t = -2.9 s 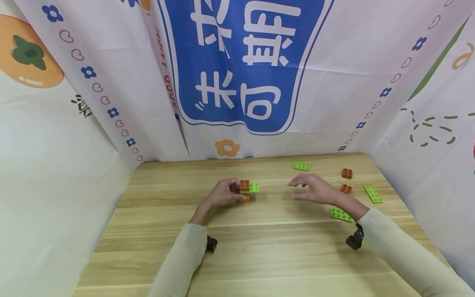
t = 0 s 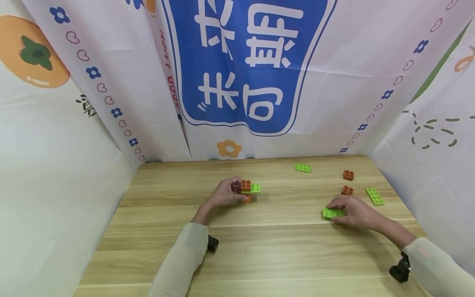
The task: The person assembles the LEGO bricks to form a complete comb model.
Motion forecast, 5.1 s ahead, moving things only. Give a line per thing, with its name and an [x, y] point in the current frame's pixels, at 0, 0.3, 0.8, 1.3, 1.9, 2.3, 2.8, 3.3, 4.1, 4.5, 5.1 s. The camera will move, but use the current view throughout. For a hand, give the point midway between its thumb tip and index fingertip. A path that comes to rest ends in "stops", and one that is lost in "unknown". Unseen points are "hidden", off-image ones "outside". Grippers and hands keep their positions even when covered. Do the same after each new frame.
lime green 2x4 LEGO plate: [333, 214] [326, 208] [315, 200] [305, 192] [292, 187] [282, 185] [269, 183] [259, 182] [251, 182] stops
right hand: [322, 214] [314, 209] [303, 200] [294, 193] [282, 188] [271, 186] [259, 184] [248, 183] [241, 184] stops

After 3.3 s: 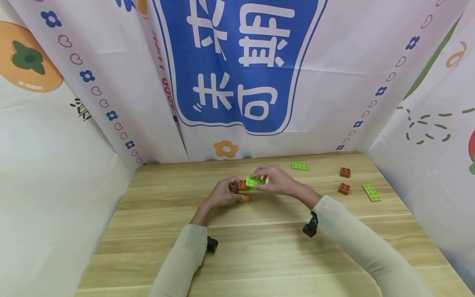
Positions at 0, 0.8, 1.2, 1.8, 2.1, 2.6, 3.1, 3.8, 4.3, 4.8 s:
right hand: [245, 183] [237, 184] [238, 184] [238, 185] [237, 185] [239, 182] [251, 179] [271, 180] [285, 182] [299, 184]

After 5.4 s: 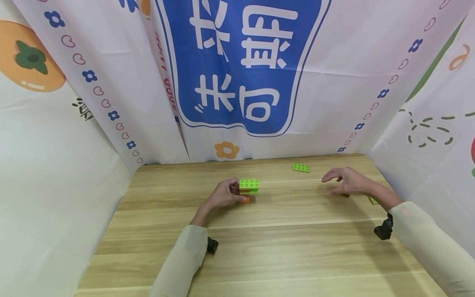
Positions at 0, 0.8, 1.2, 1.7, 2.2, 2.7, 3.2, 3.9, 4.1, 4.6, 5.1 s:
orange 2x2 LEGO brick: [346, 195] [346, 195] [345, 191] [345, 193] [343, 194] [339, 193] [331, 189] [317, 183] [313, 181] [303, 179] [293, 177]
right hand: [318, 187] [333, 191] [335, 194] [336, 195] [334, 195] [331, 193] [322, 190] [308, 183] [304, 182] [293, 179] [282, 178]

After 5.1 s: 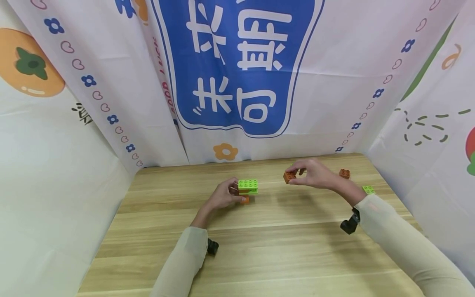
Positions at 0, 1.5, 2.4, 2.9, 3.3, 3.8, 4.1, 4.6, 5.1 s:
orange 2x2 LEGO brick: [289, 177] [258, 176] [246, 178] stops
right hand: [280, 178] [249, 178] [236, 180] stops

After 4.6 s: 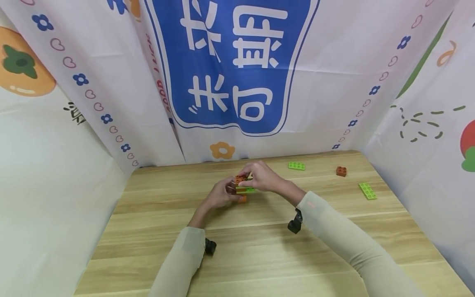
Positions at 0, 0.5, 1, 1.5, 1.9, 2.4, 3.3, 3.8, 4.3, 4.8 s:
right hand: [232, 182] [232, 180] [246, 172] [259, 172] [267, 171] [277, 170] [286, 167] [286, 168] [286, 170] [288, 173]

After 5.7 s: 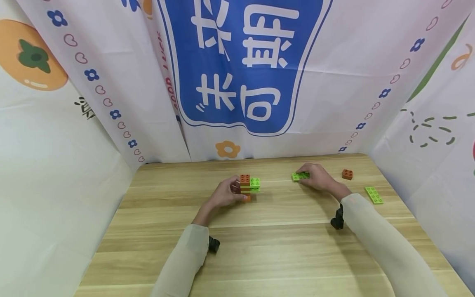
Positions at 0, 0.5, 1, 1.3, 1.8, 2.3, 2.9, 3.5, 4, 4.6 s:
lime green 2x4 LEGO plate: [301, 177] [298, 175] [293, 173] [288, 173] [282, 173] [271, 172] [259, 174] [254, 175] stops
right hand: [291, 176] [288, 175] [283, 174] [279, 175] [272, 174] [261, 174] [249, 175] [243, 177] [240, 178] [239, 177]

